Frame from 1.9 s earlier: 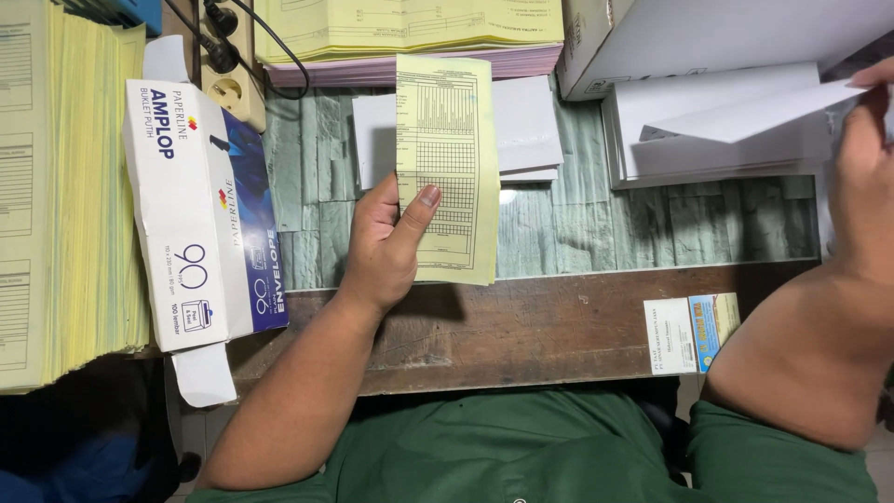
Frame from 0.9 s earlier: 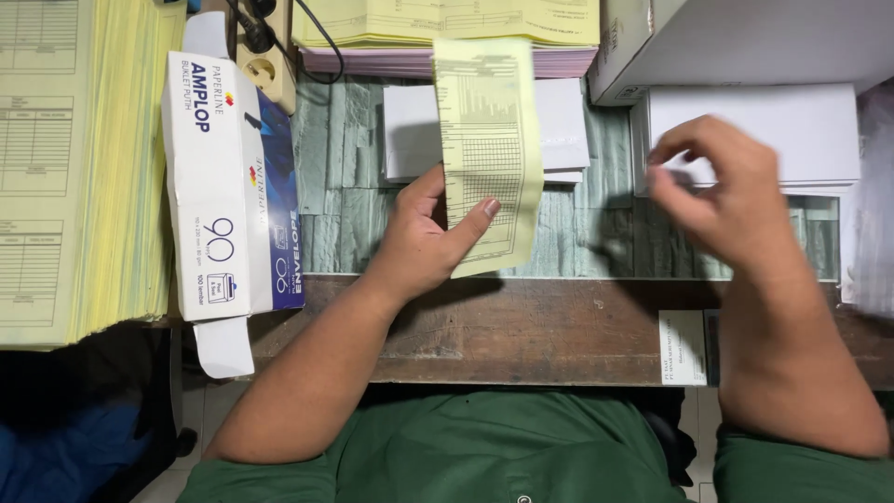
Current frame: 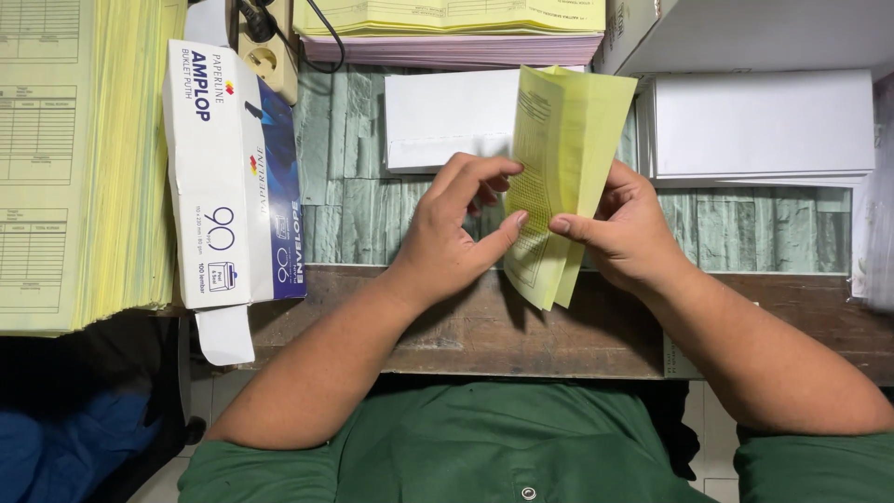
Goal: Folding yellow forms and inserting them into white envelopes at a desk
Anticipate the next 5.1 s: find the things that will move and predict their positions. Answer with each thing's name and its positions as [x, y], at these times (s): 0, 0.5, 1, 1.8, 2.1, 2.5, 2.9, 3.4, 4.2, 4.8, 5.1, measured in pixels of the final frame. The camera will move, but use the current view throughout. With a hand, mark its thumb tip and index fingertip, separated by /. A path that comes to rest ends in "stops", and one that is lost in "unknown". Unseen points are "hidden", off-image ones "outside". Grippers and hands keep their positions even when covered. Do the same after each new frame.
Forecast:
yellow printed form: [564, 182] [563, 200] [572, 178] [515, 293] [511, 281] [501, 275] [507, 275] stops
left hand: [527, 214]/[519, 164] [565, 281]/[538, 173] [506, 222]/[509, 160] [381, 277]/[391, 279] [411, 275]/[435, 244] [502, 316]/[482, 245] [502, 315]/[466, 244] [497, 337]/[469, 243] [476, 326]/[435, 214] [516, 331]/[482, 242] [512, 330]/[453, 236]
right hand: [543, 219]/[561, 177] [540, 239]/[555, 199] [563, 209]/[575, 176] [638, 314]/[609, 304] [629, 295]/[593, 263] [520, 312]/[534, 236] [520, 313]/[555, 234] [527, 313]/[548, 237] [518, 302]/[546, 214] [511, 311]/[544, 240] [529, 317]/[587, 241]

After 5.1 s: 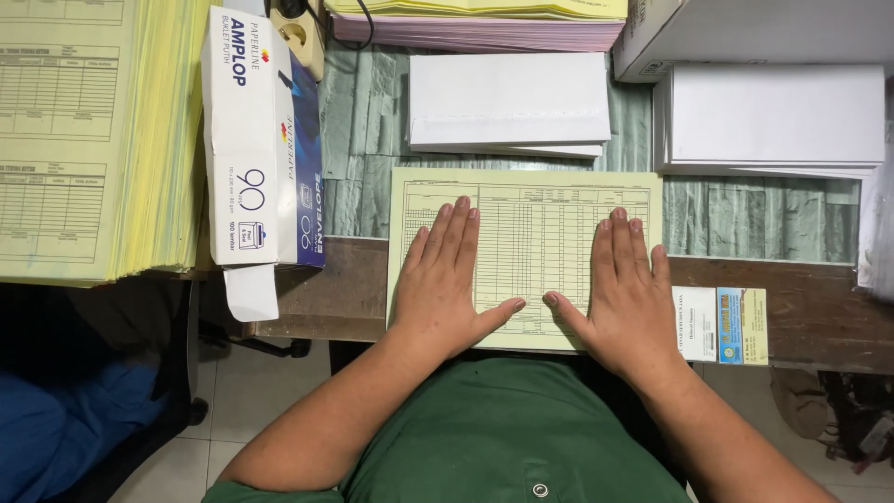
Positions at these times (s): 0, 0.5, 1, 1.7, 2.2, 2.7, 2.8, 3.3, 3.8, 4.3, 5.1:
yellow printed form: [524, 260] [516, 258] [519, 257] [521, 283] [657, 91] outside outside outside outside outside outside
left hand: [526, 306]/[471, 214] [529, 308]/[483, 202] [494, 291]/[437, 198] [395, 280]/[402, 189] [362, 279]/[350, 182] [372, 279]/[372, 187] [374, 277]/[378, 189] [385, 268]/[396, 194] [386, 266]/[400, 196] [391, 268]/[406, 201] [423, 275]/[415, 207]
right hand: [542, 296]/[601, 224] [545, 267]/[589, 197] [532, 279]/[571, 209] [543, 360]/[521, 336] [787, 41]/[792, 8] outside outside [503, 15]/[496, 18] outside [469, 21]/outside [524, 160]/[501, 111]

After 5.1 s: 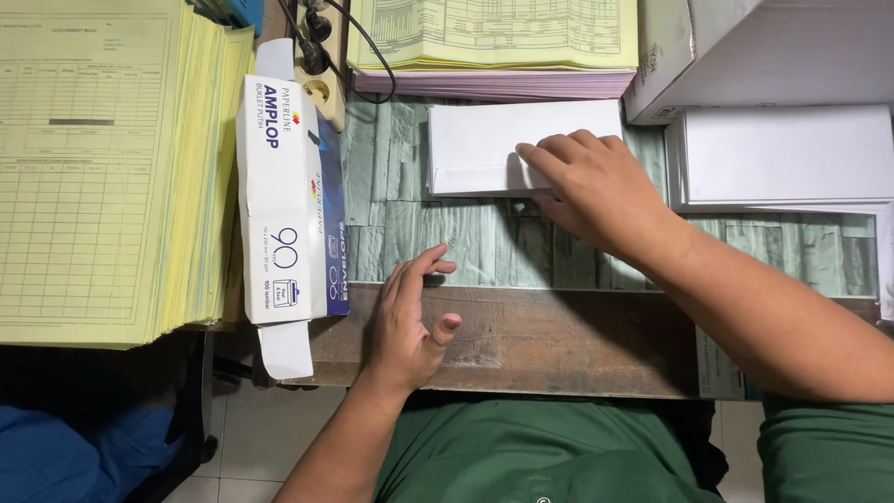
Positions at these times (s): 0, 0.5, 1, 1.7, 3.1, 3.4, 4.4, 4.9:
yellow printed form: hidden hidden hidden [569, 260] [595, 236] [599, 223] [595, 227] [662, 251]
white envelope: [524, 147] [578, 184] [601, 279] [587, 244] [569, 220] [561, 209] stops
left hand: [459, 323]/[444, 250] [541, 385]/[526, 313] [585, 311]/[560, 197] [559, 262]/[537, 170] [569, 259]/[516, 149] [570, 258]/[506, 139] [571, 255]/[508, 136] [571, 261]/[508, 145]
right hand: [548, 201]/[526, 155] [576, 213]/[579, 212] [602, 291]/[607, 295] [605, 321]/[600, 272] [621, 280]/[611, 266] [622, 244]/[610, 244] [604, 260]/[605, 261] [691, 300]/[686, 284]

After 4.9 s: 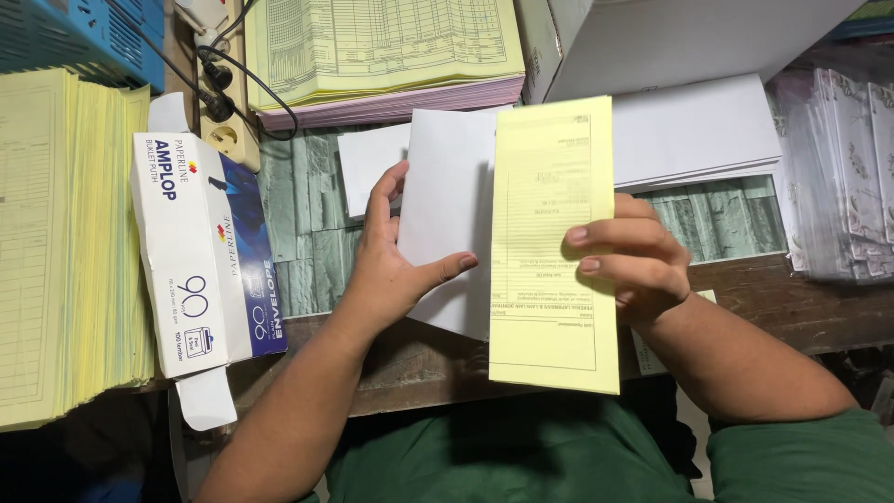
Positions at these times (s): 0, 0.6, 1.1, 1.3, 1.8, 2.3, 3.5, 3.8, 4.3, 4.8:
yellow printed form: [553, 245] [468, 229] [484, 240] [490, 254] [453, 227] [455, 232] [433, 209] [437, 210] [439, 204] [448, 210]
white envelope: [454, 224] [512, 290] [529, 291] [526, 290] [531, 245] [533, 255] [679, 132] stops
left hand: [474, 268]/[402, 166] [454, 244]/[468, 242] [461, 244]/[472, 248] [467, 254]/[483, 254] [431, 226]/[443, 226] [430, 234]/[446, 228] [413, 218]/[432, 195] [415, 220]/[434, 200] [418, 220]/[434, 197] [426, 218]/[441, 206]
right hand: [586, 287]/[580, 273] [527, 220]/[526, 166] [546, 229]/[538, 143] [562, 235]/[535, 160] [578, 212]/[576, 194] [574, 206]/[561, 203] [743, 165]/[725, 111] [666, 172]/[638, 139] [696, 354]/[672, 327] outside/[738, 500]

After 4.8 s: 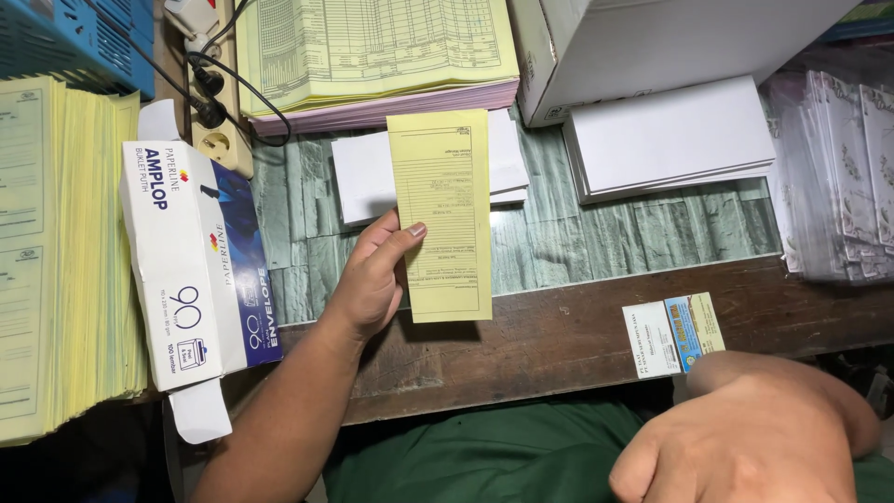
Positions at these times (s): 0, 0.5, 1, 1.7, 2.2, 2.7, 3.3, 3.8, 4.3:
yellow printed form: [443, 215] [468, 221] [473, 236] [478, 217] [490, 239] [479, 304] [474, 305] stops
left hand: [420, 224]/[436, 212] [448, 231]/[467, 219] [475, 258]/[462, 236] [431, 264]/[429, 204] [386, 282]/[334, 216] [387, 312]/[324, 258] [482, 339]/[439, 270] [480, 341]/[424, 270] [462, 354]/[390, 276]
right hand: outside [559, 357]/[623, 363] [500, 235]/[527, 201] [556, 197]/[557, 183] [637, 217]/[671, 151] [598, 276]/[609, 222] [492, 332]/[499, 257] [490, 336]/[515, 255] [504, 339]/[531, 254]

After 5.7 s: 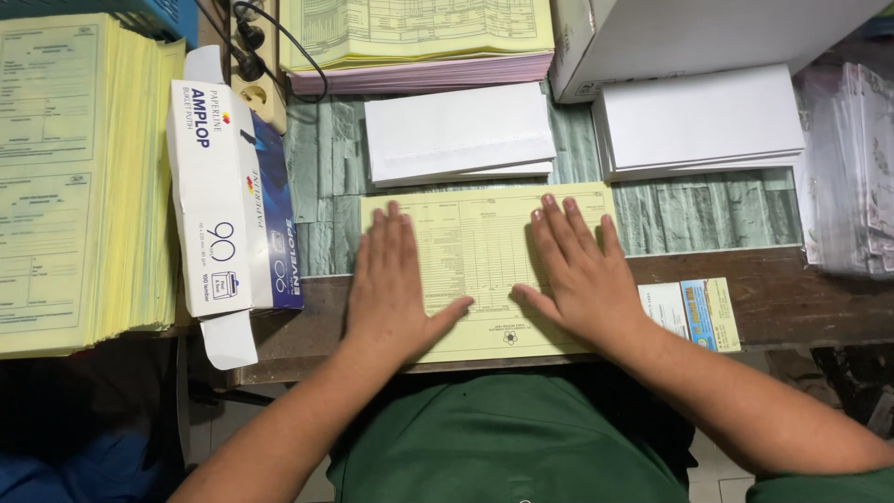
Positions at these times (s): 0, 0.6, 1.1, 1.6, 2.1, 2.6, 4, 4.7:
yellow printed form: [489, 272] [491, 276] [493, 276] [486, 293] [491, 289] [497, 274] outside [411, 22]
left hand: [474, 306]/[407, 221] [489, 342]/[447, 250] [483, 372]/[452, 276] [424, 392]/[443, 352] [382, 356]/[393, 340] [380, 330]/[386, 314] [386, 304]/[378, 253] [391, 301]/[396, 262]
right hand: [510, 284]/[533, 216] [502, 327]/[516, 249] [516, 345]/[529, 264] [563, 378]/[532, 325] [631, 341]/[600, 322] [659, 286]/[686, 249] outside [433, 73]/[412, 81]

